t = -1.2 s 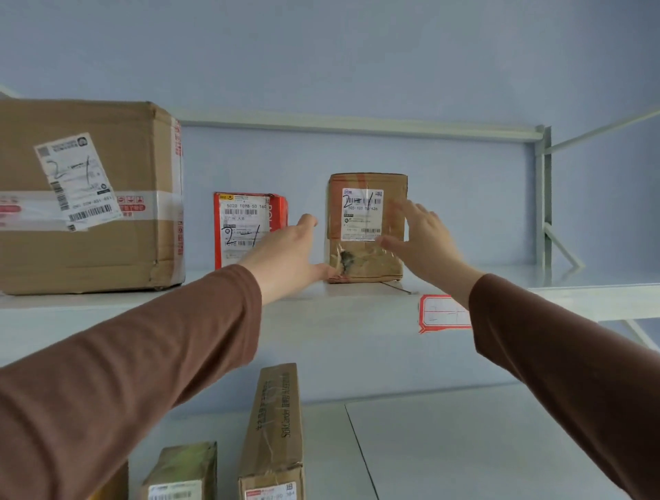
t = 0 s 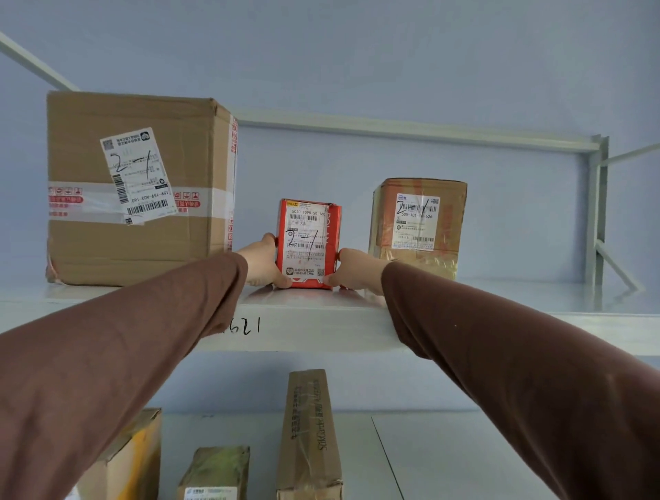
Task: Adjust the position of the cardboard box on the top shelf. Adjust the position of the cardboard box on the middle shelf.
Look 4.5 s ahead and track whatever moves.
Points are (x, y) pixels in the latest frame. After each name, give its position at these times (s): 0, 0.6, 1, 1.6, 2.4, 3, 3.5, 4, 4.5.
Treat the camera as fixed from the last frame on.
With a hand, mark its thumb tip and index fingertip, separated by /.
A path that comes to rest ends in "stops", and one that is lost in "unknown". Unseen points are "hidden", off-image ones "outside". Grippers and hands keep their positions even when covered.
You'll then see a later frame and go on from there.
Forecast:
large cardboard box with white and red tape: (140, 190) (140, 190) (140, 190) (149, 190) (128, 192) outside outside hidden hidden
cardboard box with yellow tape: (126, 462) (126, 462) (126, 462) (126, 462) (126, 462) (126, 462) (126, 462) outside (60, 478)
left hand: (291, 285)/(278, 246) (271, 278)/(244, 203) (104, 264)/(78, 174) (93, 265)/(69, 218) (80, 259)/(42, 206) outside outside outside/(35, 481) outside/(48, 467)
right hand: (323, 277)/(330, 264) (285, 256)/(313, 208) (173, 254)/(236, 207) (187, 276)/(229, 249) (165, 263)/(221, 222) outside outside/(125, 473) outside/(127, 485) outside/(138, 467)

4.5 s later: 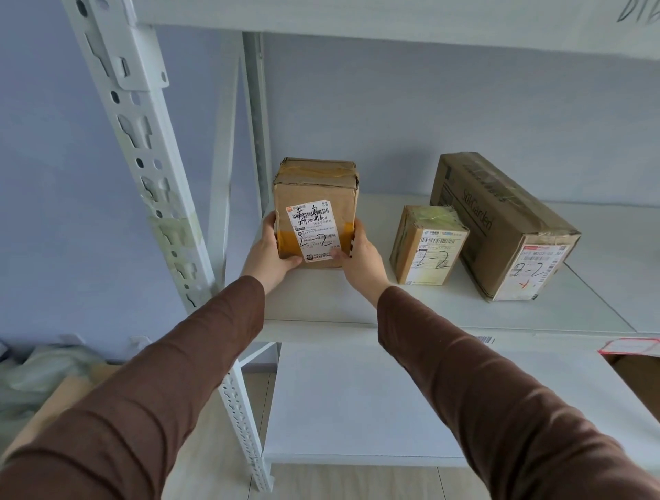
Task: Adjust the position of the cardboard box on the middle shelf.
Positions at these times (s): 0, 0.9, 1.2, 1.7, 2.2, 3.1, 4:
small cardboard box with greenish tape: (429, 245) (430, 245) (421, 239) (410, 229) stops
long narrow cardboard box: (502, 227) (502, 227) (502, 227) (502, 227) (502, 227) (503, 220) (491, 211)
left hand: (304, 258)/(278, 212) (418, 282)/(394, 241) (406, 271)/(397, 239) (395, 260)/(381, 228) (445, 288)/(423, 236) (496, 287)/(480, 237) (484, 273)/(461, 227)
right hand: (335, 248)/(352, 217) (433, 274)/(462, 247) (428, 265)/(440, 249) (418, 256)/(430, 237) (464, 278)/(476, 254) (510, 277)/(521, 251) (500, 264)/(517, 240)

